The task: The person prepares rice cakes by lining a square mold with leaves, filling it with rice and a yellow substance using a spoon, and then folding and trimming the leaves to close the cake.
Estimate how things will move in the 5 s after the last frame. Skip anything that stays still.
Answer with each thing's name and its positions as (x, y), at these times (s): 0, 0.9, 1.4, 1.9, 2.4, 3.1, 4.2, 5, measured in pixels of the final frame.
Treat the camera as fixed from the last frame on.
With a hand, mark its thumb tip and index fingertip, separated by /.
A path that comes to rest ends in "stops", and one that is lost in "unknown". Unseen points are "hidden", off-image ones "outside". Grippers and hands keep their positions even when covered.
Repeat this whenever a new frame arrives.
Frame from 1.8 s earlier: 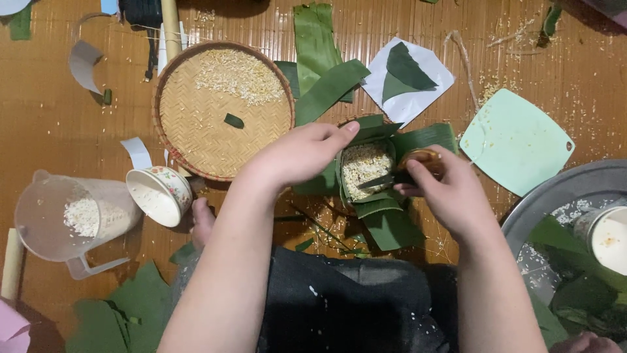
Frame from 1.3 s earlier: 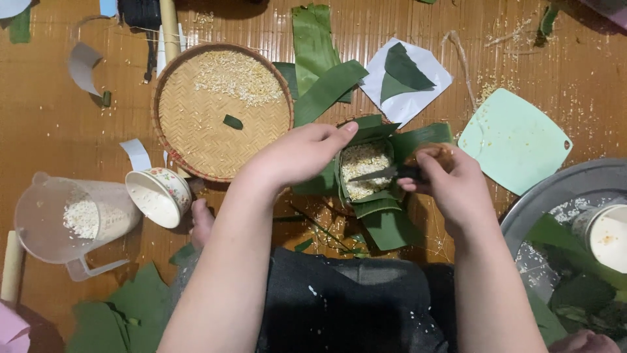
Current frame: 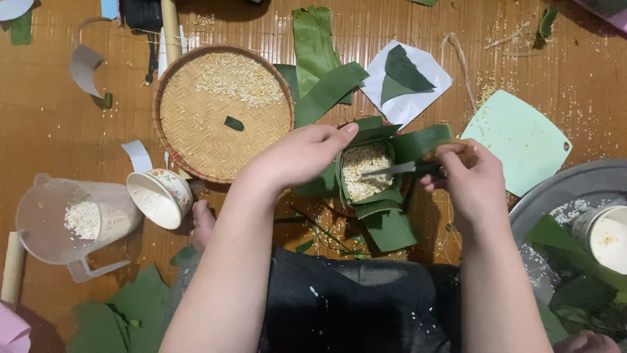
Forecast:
scissors with yellow and black handles: (415, 167) (380, 197) (367, 149) (454, 155) (403, 171) (399, 164) (403, 162) (387, 162)
left hand: (350, 125)/(341, 143) (385, 156)/(374, 172) (336, 95)/(342, 115) (341, 108)/(336, 109) (342, 121)/(340, 132) (343, 126)/(336, 144) (345, 134)/(334, 156) (344, 137)/(334, 158)
right hand: (442, 151)/(437, 152) (386, 178)/(397, 164) (423, 177)/(467, 116) (468, 158)/(453, 164) (405, 172)/(408, 176) (411, 157)/(399, 164) (420, 150)/(408, 157) (398, 167)/(389, 163)

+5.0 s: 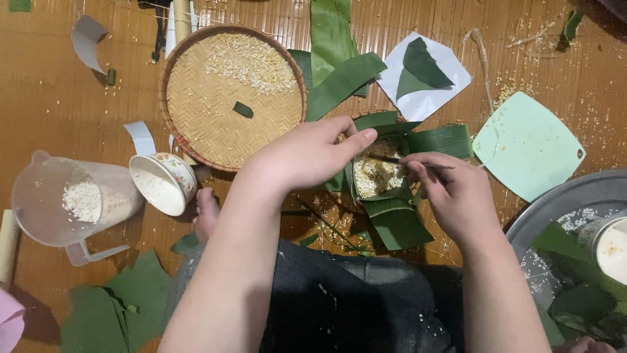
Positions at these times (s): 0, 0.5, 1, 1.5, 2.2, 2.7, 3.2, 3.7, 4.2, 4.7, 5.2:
scissors with yellow and black handles: (404, 161) (402, 160) (410, 161) (426, 160) (435, 154) (403, 160) (397, 168) (401, 162) (398, 164) (402, 161) (403, 168)
left hand: (364, 133)/(350, 154) (365, 136)/(349, 156) (366, 135)/(350, 157) (365, 134)/(348, 156) (363, 134)/(346, 157) (367, 135)/(349, 160) (365, 136)/(349, 158) (364, 137)/(347, 159) (364, 138)/(348, 160) (364, 138)/(347, 160) (359, 138)/(338, 168)
right hand: (415, 166)/(405, 162) (411, 168)/(403, 161) (425, 152)/(410, 158) (450, 144)/(436, 154) (461, 139)/(441, 146) (405, 167)/(396, 157) (402, 177)/(389, 167) (412, 172)/(399, 165) (402, 176)/(392, 166) (415, 173)/(400, 162) (413, 182)/(399, 172)

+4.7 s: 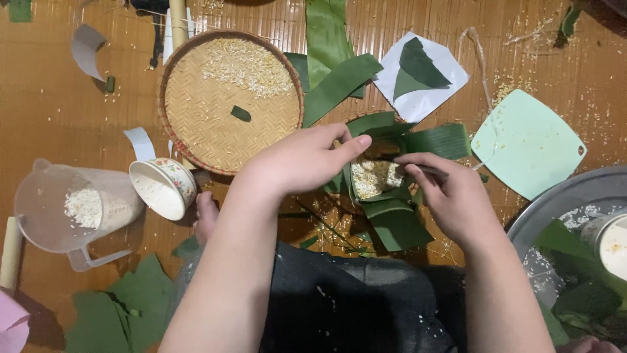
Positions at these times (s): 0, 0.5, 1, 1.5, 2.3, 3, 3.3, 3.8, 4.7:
scissors with yellow and black handles: (402, 162) (403, 168) (418, 161) (418, 163) (422, 160) (432, 156) (443, 156) (459, 153) (436, 179)
left hand: (361, 139)/(345, 161) (357, 140)/(337, 170) (355, 137)/(335, 168) (356, 141)/(335, 172) (359, 141)/(337, 173) (363, 142)/(338, 170) (363, 140)/(340, 167) (361, 144)/(338, 168) (370, 143)/(347, 169)
right hand: (414, 173)/(399, 162) (412, 183)/(399, 173) (448, 158)/(426, 153) (446, 157)/(425, 158) (445, 154)/(436, 157) (447, 153)/(442, 150) (462, 151)/(458, 151) (476, 149)/(474, 146) (415, 189)/(429, 194)

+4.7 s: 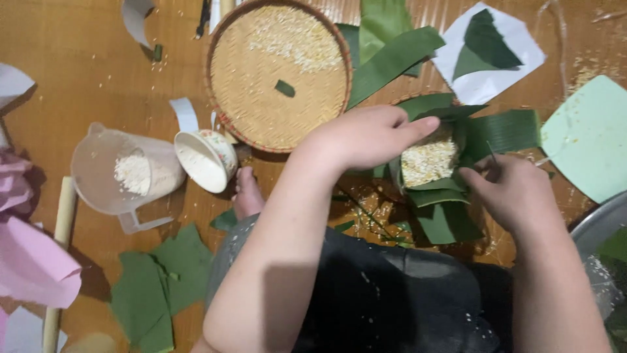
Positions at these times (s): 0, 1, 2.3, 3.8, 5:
scissors with yellow and black handles: (493, 169) (489, 178) (470, 183) (481, 148) (517, 133)
left hand: (432, 122)/(398, 151) (424, 144)/(400, 167) (417, 147)/(391, 174) (424, 177)/(413, 149) (461, 217)/(438, 178)
right hand: (468, 178)/(482, 184) (469, 189)/(475, 193) (450, 192)/(448, 181) (484, 156)/(478, 141) (548, 127)/(526, 131)

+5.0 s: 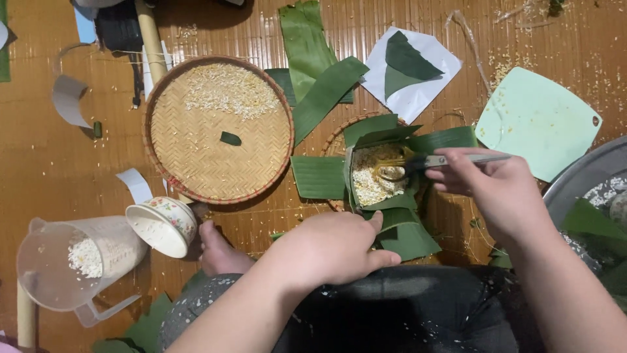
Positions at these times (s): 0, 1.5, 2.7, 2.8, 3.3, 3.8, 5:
scissors with yellow and black handles: (429, 162) (409, 168) (407, 163) (410, 163) (424, 159) (424, 162) (410, 171)
left hand: (392, 258)/(372, 216) (394, 264)/(371, 222) (396, 265)/(369, 225) (396, 263)/(369, 224) (394, 261)/(364, 224) (386, 242)/(360, 214) (391, 255)/(364, 217)
right hand: (451, 154)/(438, 158) (428, 166)/(418, 165) (430, 158)/(418, 163) (431, 158)/(420, 163) (445, 153)/(436, 161) (442, 154)/(436, 162) (423, 168)/(417, 167)

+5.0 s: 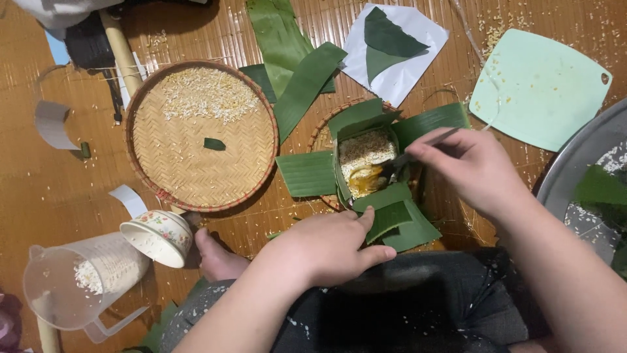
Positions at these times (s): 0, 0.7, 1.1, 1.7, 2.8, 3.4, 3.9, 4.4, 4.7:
scissors with yellow and black handles: (404, 159) (403, 157) (413, 145) (412, 146) (400, 152) (405, 149) (406, 148) (396, 156) (395, 154)
right hand: (416, 155)/(411, 154) (419, 152)/(412, 150) (433, 135)/(427, 141) (435, 136)/(426, 142) (425, 139)/(414, 149) (432, 135)/(421, 143) (431, 136)/(426, 144) (419, 145)/(410, 153) (418, 144)/(409, 151)

